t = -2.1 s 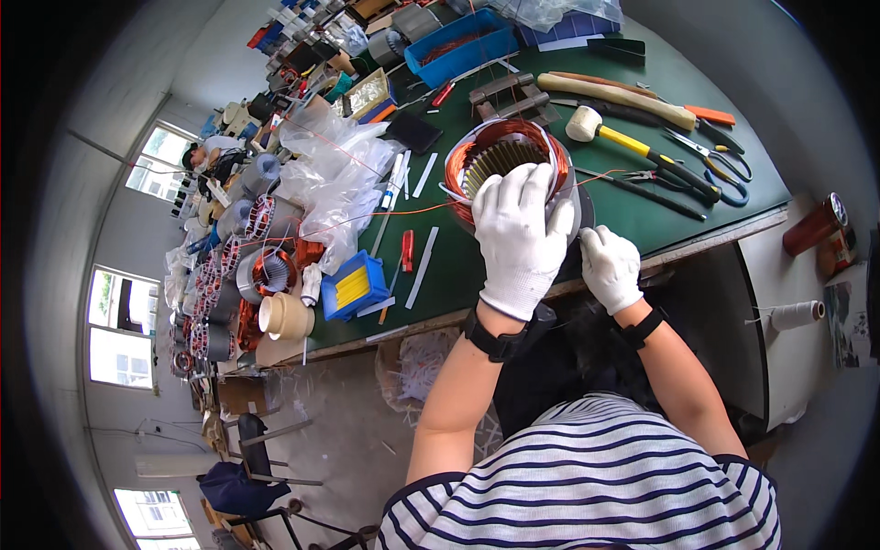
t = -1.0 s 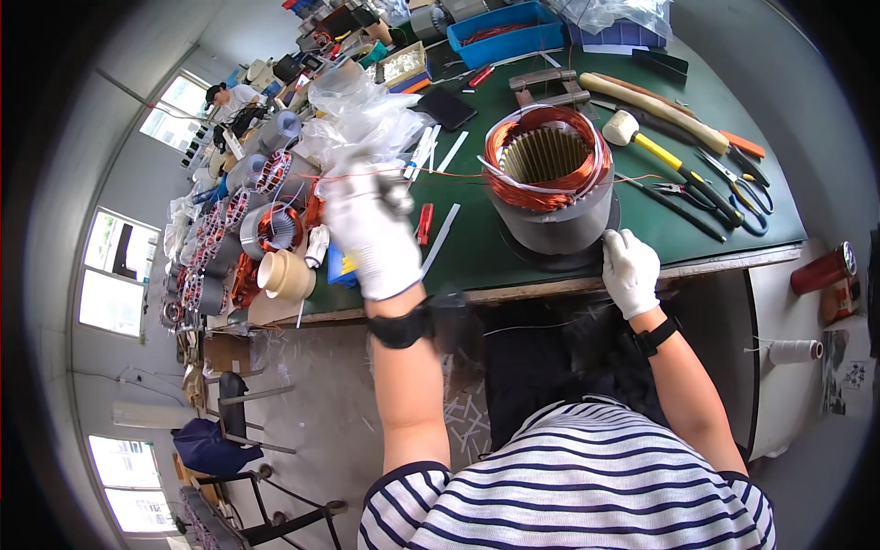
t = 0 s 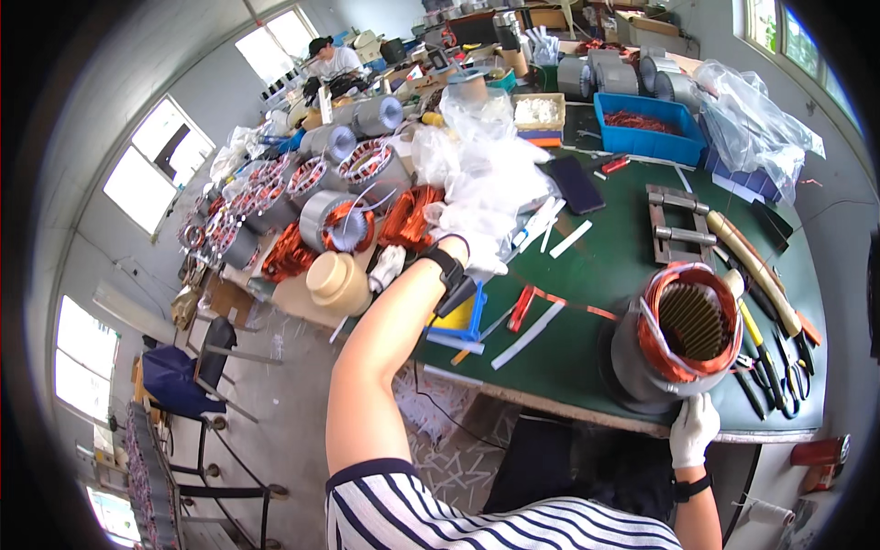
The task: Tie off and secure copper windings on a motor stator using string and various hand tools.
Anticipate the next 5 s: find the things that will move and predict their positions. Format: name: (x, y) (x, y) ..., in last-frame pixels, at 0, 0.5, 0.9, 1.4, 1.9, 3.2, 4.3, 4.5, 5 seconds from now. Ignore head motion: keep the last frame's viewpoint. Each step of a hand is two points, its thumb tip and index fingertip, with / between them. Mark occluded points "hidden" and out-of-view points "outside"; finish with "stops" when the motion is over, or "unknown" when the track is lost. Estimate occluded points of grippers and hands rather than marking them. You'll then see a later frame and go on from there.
clear plastic bag of sleeving: (481, 172) (481, 160) (482, 153) (482, 162) (487, 165) (495, 189) (487, 179) (481, 183) (495, 187)
left hand: (496, 255)/(506, 222) (545, 181)/(545, 160) (528, 143)/(516, 142) (525, 155)/(509, 151) (499, 143)/(492, 146) (470, 162)/(467, 158) (438, 161)/(436, 164) (434, 165)/(428, 168) (433, 197)/(433, 194)
right hand: (689, 403)/(691, 393) (684, 420)/(687, 405) (682, 416)/(687, 404) (693, 429)/(686, 416) (683, 441)/(681, 437) (684, 424)/(690, 408) (691, 404)/(685, 398) (690, 406)/(683, 400) (688, 410)/(693, 397)

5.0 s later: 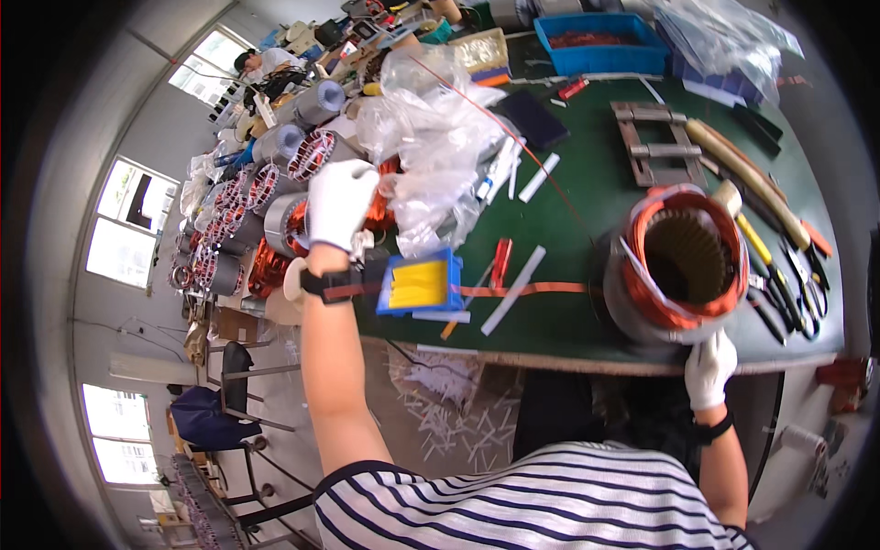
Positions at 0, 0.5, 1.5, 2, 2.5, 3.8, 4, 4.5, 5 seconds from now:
white insulating sleeve: hidden (543, 320) (730, 164) (743, 99) hidden hidden hidden hidden (758, 10)
white binding string: hidden (635, 393) (741, 371) (706, 346) (726, 356) (720, 355) (722, 355) (708, 336) (725, 352)
left hand: (372, 175)/(373, 171) (511, 297)/(507, 282) (728, 257)/(726, 258) (715, 143)/(704, 147) unknown
right hand: (701, 341)/(704, 326) (708, 365)/(707, 357) (755, 241)/(753, 230) (729, 177)/(716, 162) (773, 80)/(748, 74) (767, 108)/(736, 103) (765, 105)/(735, 104) (731, 128)/(710, 127) (792, 147)/(771, 130)

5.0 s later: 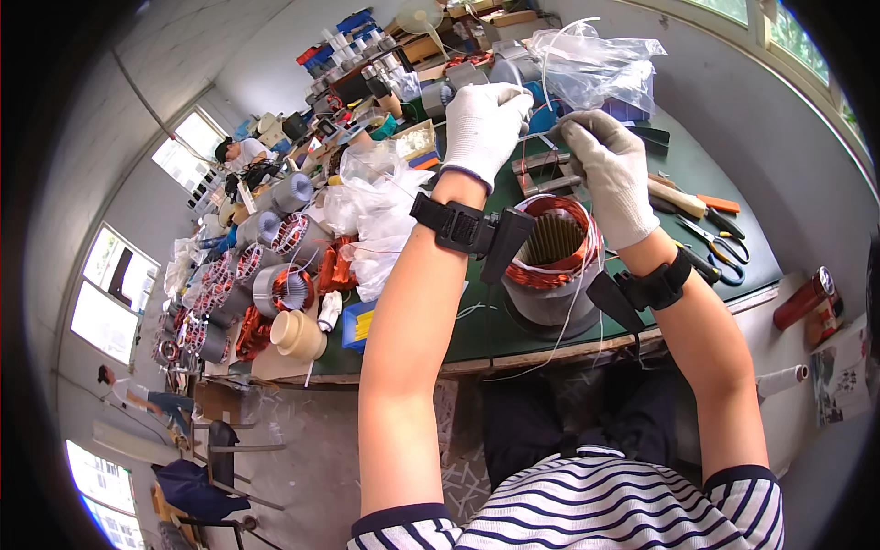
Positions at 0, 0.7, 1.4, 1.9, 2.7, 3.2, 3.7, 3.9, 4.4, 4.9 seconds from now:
white insulating sleeve: (547, 49) (397, 31) (437, 24) (515, 52) (661, 99) (621, 143) (595, 172) (581, 187) hidden hidden
white binding string: (583, 282) (567, 297) (566, 299) (568, 294) (626, 274) (621, 290) (607, 298) (616, 294) (620, 287) (611, 292)
left hand: (527, 99)/(525, 100) (442, 58)/(456, 71) (453, 57)/(445, 64) (524, 113)/(522, 119) (603, 162)/(603, 151) (584, 217)/(586, 206) (617, 83)/(629, 63) (618, 78)/(629, 70) (528, 137)/(533, 126) (562, 91)/(552, 85)
right hand: (565, 128)/(554, 127) (523, 165)/(510, 163) (522, 166)/(510, 165) (538, 159)/(538, 155) (626, 123)/(619, 124) (589, 180)/(584, 188) (561, 202)/(563, 199) (576, 204)/(574, 197) (580, 178)/(575, 176) (548, 145)/(547, 153)

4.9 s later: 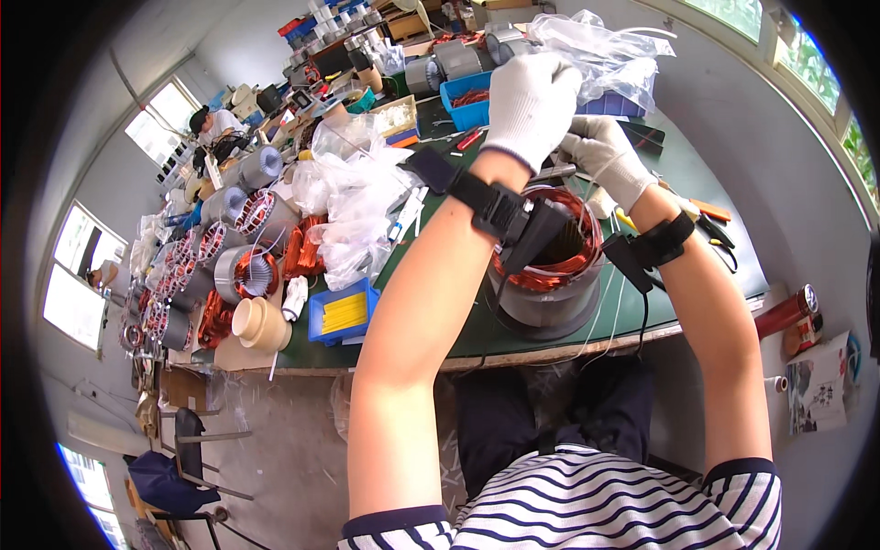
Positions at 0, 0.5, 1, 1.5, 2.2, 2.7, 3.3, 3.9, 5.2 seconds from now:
white insulating sleeve: (619, 33) (583, 45) (581, 110) (574, 132) (564, 149) stops
pair of thin white sleeves: (451, 308) (451, 308) (451, 308) (451, 308) (451, 308) (466, 299) (481, 339) (196, 315) (214, 316)
white binding string: (605, 296) (605, 297) (606, 261) (608, 290) (592, 353) (531, 381) (508, 369) (470, 350) (434, 361)
left hand: (579, 76)/(566, 68) (572, 69)/(563, 76) (569, 143)/(562, 147) (557, 153)/(547, 150) (446, 307)/(440, 298) (456, 310)/(453, 309) (490, 353)/(497, 348) (232, 283)/(238, 271) (248, 278)/(259, 270)
right hand: (550, 132)/(547, 140) (548, 154)/(546, 154) (593, 81)/(583, 70) (615, 94)/(603, 88) (590, 274)/(580, 254) (507, 339)/(498, 326) (510, 334)/(510, 315) (391, 251)/(384, 240) (388, 276)/(380, 265)

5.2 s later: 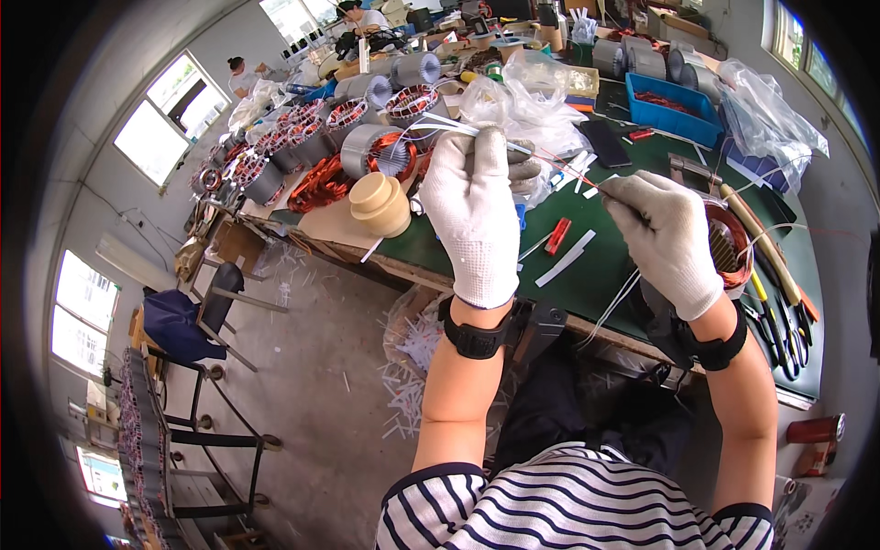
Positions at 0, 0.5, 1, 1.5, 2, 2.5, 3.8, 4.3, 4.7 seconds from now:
pair of thin white sleeves: (474, 132) (588, 187) (512, 144) (517, 144) (600, 192) (609, 175) (663, 200) (723, 184) (748, 183)
white binding string: (615, 301) (614, 298) (619, 313) (619, 316) (628, 309) (659, 320) (675, 331) (685, 328) (690, 320)
left hand: (491, 129)/(500, 130) (591, 165)/(589, 187) (504, 137)/(521, 136) (529, 137)/(543, 143) (590, 168)/(599, 167) (650, 185)/(652, 193) (648, 218)/(656, 199) (669, 206)/(671, 182) (679, 191)/(677, 187)
right hand: (611, 206)/(607, 192) (614, 198)/(610, 181) (615, 215)/(611, 202) (616, 216)/(613, 203) (618, 209)/(621, 187) (661, 228)/(664, 223) (678, 238)/(677, 227) (705, 223)/(701, 218) (720, 217)/(712, 211)

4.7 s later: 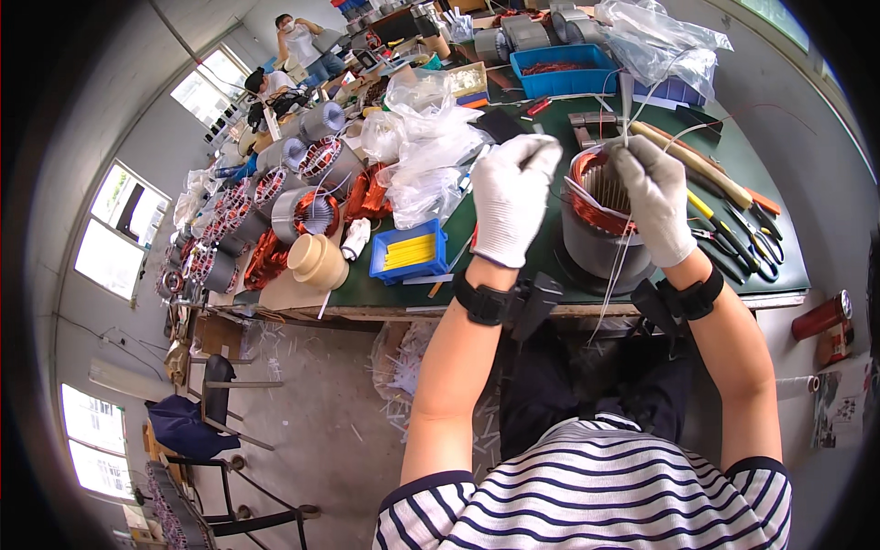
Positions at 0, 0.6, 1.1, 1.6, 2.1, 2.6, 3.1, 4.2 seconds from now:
motor stator with copper windings: (609, 213) (609, 213) (609, 213) (609, 213) (609, 213) (609, 213) (609, 213) (649, 195)
pair of thin white sleeves: (626, 110) (549, 126) (555, 136) (598, 145) (598, 195) (567, 187) (567, 187) hidden
white binding string: (616, 268) (592, 243) (597, 255) (618, 269) (644, 251) (655, 222) (658, 215) (650, 295)
metal lacing needle: hidden hidden hidden hidden hidden hidden (626, 288) (657, 246)
left hand: (554, 150)/(554, 147) (564, 157)/(562, 154) (556, 182)/(551, 177) (603, 155)/(600, 154) (606, 181)/(600, 177) (628, 281)/(643, 262) (563, 209)/(567, 193) (628, 230)/(633, 206)
right hand: (608, 156)/(600, 154) (533, 98)/(531, 93) (584, 124)/(578, 108) (615, 155)/(603, 138) (634, 106)/(625, 102) (643, 284)/(633, 272) (647, 306)/(649, 303) (659, 257)/(665, 253)

